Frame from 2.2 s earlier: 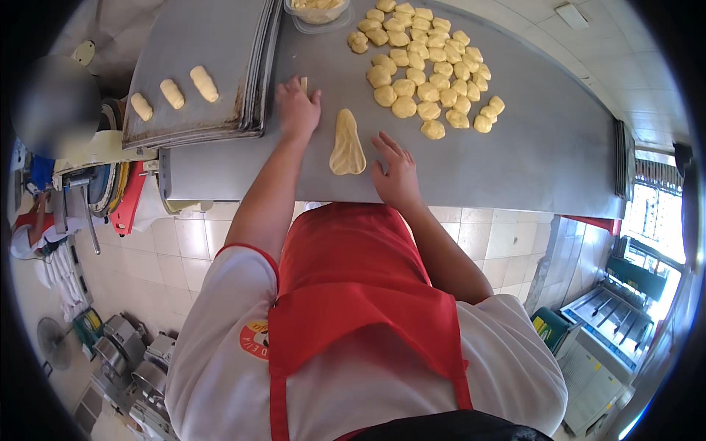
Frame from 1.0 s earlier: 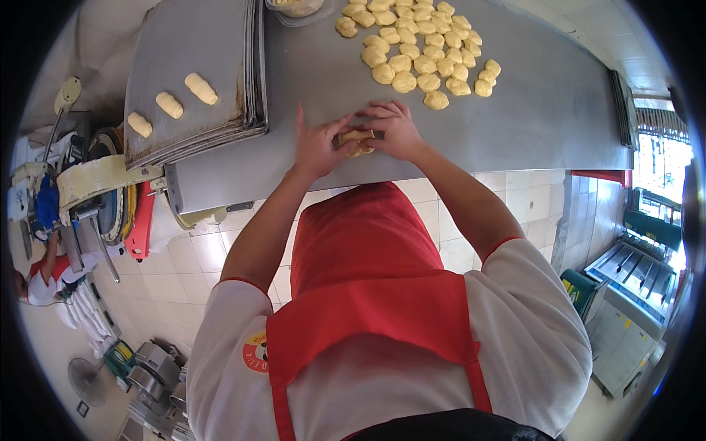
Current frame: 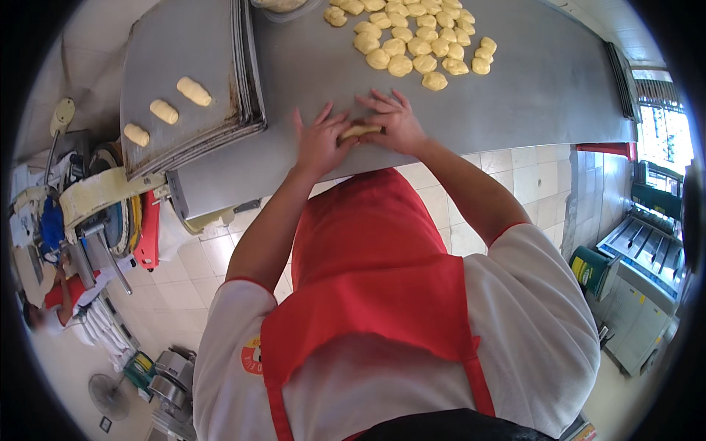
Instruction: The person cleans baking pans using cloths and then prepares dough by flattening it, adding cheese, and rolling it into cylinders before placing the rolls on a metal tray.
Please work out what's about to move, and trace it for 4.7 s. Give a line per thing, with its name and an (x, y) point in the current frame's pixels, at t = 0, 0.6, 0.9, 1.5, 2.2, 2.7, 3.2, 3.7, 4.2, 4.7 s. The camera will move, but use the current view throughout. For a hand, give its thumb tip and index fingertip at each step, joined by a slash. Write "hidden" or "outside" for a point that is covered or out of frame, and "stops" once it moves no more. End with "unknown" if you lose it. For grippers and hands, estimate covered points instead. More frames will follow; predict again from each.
yellow dough piece: (361, 131) (364, 135) (362, 143) (366, 147) (364, 149) (121, 108) (135, 87) stops
yellow dough piece: (335, 17) (335, 17) (335, 17) (335, 17) (335, 17) (335, 17) (335, 17) (335, 17) (324, 16) (357, 103)
left hand: (352, 141)/(349, 119) (358, 146)/(355, 120) (357, 149)/(352, 124) (360, 156)/(354, 133) (350, 164)/(332, 143) (127, 191)/(71, 165) (147, 247)/(141, 223) (187, 243)/(190, 195) (298, 110)/(283, 88) (339, 74)/(348, 105)
right hand: (365, 141)/(359, 118) (367, 145)/(359, 117) (367, 152)/(357, 124) (370, 157)/(362, 129) (387, 146)/(388, 128) (156, 113)/(124, 89) (158, 86)/(135, 79) outside (336, 23)/(326, 11) (354, 78)/(351, 96)

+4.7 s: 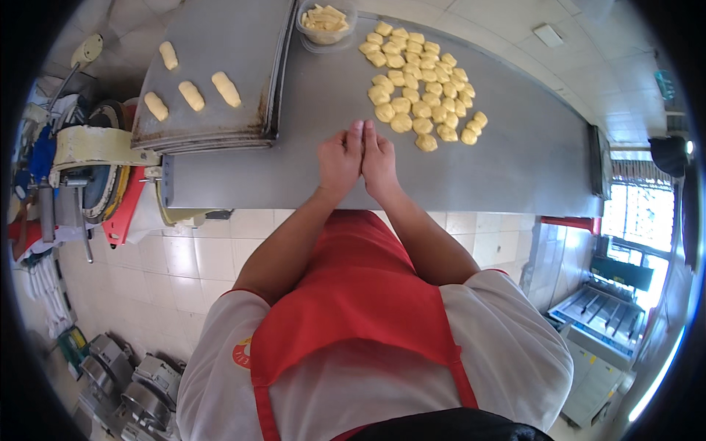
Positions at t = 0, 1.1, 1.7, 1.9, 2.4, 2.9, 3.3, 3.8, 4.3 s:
yellow dough piece: (362, 149) (345, 155) (355, 149) (355, 149) (347, 158) (344, 163) (345, 170) (344, 165) (346, 172)
cheese stick: hidden hidden hidden (321, 18) (337, 138) hidden hidden hidden hidden
left hand: (355, 120)/(352, 148) (340, 196)/(341, 170) (326, 30)/(326, 24) (321, 19)/(318, 13) (332, 139)/(326, 129) (337, 157)/(340, 140) (337, 167)/(340, 148) (339, 165)/(340, 147) (338, 175)/(341, 156)
right hand: (365, 126)/(356, 140) (358, 201)/(355, 170) (433, 158)/(430, 141) (432, 139)/(426, 123) (342, 137)/(343, 130) (352, 155)/(349, 140) (353, 169)/(350, 152) (352, 167)/(346, 151) (351, 176)/(349, 162)

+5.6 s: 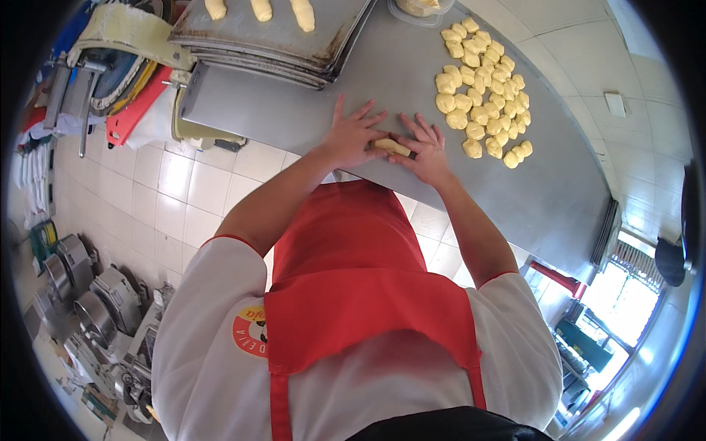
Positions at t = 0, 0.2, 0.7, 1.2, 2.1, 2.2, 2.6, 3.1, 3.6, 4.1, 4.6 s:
yellow dough piece: (390, 147) (391, 133) (400, 145) (404, 146) (391, 154) (390, 156) (388, 155) (362, 18) outside stops
yellow dough piece: (446, 84) (446, 84) (446, 84) (446, 84) (446, 84) (446, 84) (446, 84) (446, 84) (446, 84) (446, 84) (461, 68)
left hand: (386, 149)/(392, 123) (390, 141)/(392, 111) (395, 150)/(404, 127) (392, 150)/(397, 125) (380, 158)/(383, 134) (377, 161)/(376, 135) (367, 163)/(365, 139) (316, 54)/outside (123, 107)/(140, 68) (242, 109)/(274, 66) (439, 97)/(444, 84)
right hand: (395, 153)/(398, 127) (393, 142)/(397, 117) (403, 147)/(407, 120) (397, 151)/(404, 125) (388, 163)/(395, 136) (389, 168)/(403, 142) (396, 168)/(410, 153) (371, 56)/(381, 20) outside (456, 84)/(464, 71) (461, 80)/(464, 69)

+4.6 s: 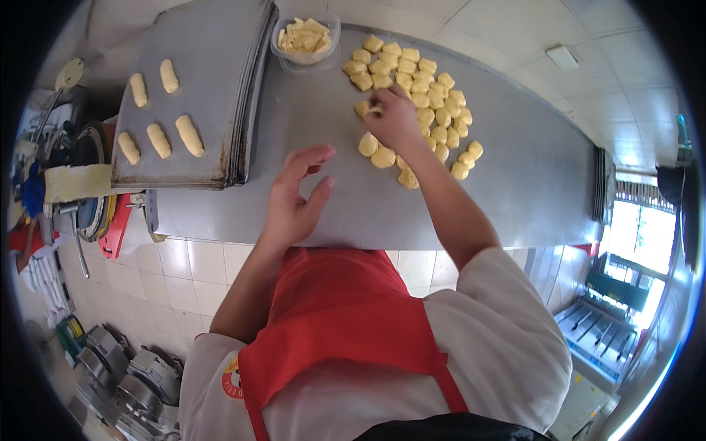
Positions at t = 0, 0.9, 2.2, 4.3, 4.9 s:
yellow dough piece: (365, 109) (584, 259) (325, 204) (327, 212) (323, 215)
left hand: (328, 175)/(332, 156) (269, 189)/(284, 189) (328, 78)/(323, 67) (320, 210)/(322, 189) (316, 216)/(320, 197)
right hand: (371, 120)/(371, 107) (399, 202)/(425, 175) (396, 211)/(389, 189) (331, 211)/(333, 196) (327, 220)/(329, 202)

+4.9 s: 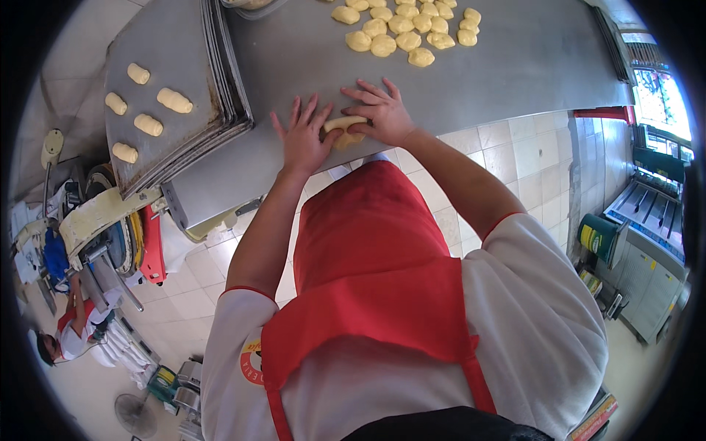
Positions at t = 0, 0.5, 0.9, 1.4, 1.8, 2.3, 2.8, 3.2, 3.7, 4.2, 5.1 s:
yellow dough piece: (345, 130) (351, 131) (353, 131) (358, 145) (352, 142) (321, 114) (170, 45) stops
yellow dough piece: (345, 14) (345, 14) (345, 14) (345, 14) (345, 14) (345, 14) (345, 14) (343, 12) (339, 9) (354, 63) (322, 98)
left hand: (339, 135)/(335, 114) (343, 140)/(338, 117) (347, 141)/(339, 119) (350, 155)/(341, 132) (343, 156)/(321, 140) (306, 136)/(289, 96) (116, 223)/(107, 195) (118, 205)/(128, 162) (305, 82)/(300, 60) (337, 46)/(349, 68) (340, 151)/(334, 119)
right hand: (352, 134)/(346, 115) (354, 143)/(348, 118) (355, 143)/(348, 117) (361, 153)/(355, 127) (368, 144)/(377, 127) (329, 129)/(311, 104) (198, 45)/(181, 29) (244, 20)/(232, 6) (349, 14)/(338, 6) (355, 29)/(347, 48) (363, 138)/(348, 108)

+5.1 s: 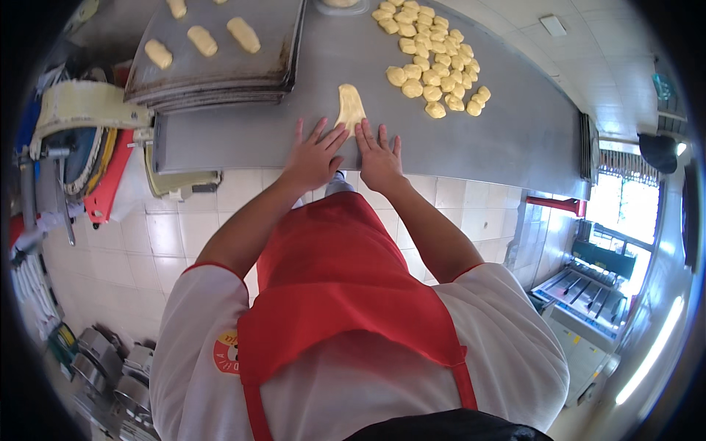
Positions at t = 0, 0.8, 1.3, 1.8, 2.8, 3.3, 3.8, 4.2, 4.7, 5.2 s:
yellow dough piece: (350, 108) (364, 102) (364, 102) (352, 115) (353, 123) (353, 129) (356, 127) (356, 133) stops
left hand: (340, 160)/(348, 131) outside outside (340, 105)/(337, 91) (344, 129)/(343, 105) (342, 137)/(343, 113) (350, 136)/(348, 114) (351, 141)/(348, 120) (347, 144)/(344, 121) (342, 148)/(321, 131)
right hand: (362, 158)/(361, 127) (432, 129)/(427, 115) (402, 25)/(395, 23) (354, 103)/(350, 91) (356, 128)/(351, 111) (357, 136)/(354, 118) (358, 137)/(356, 117) (362, 141)/(357, 121) (357, 144)/(353, 123) (361, 148)/(368, 132)

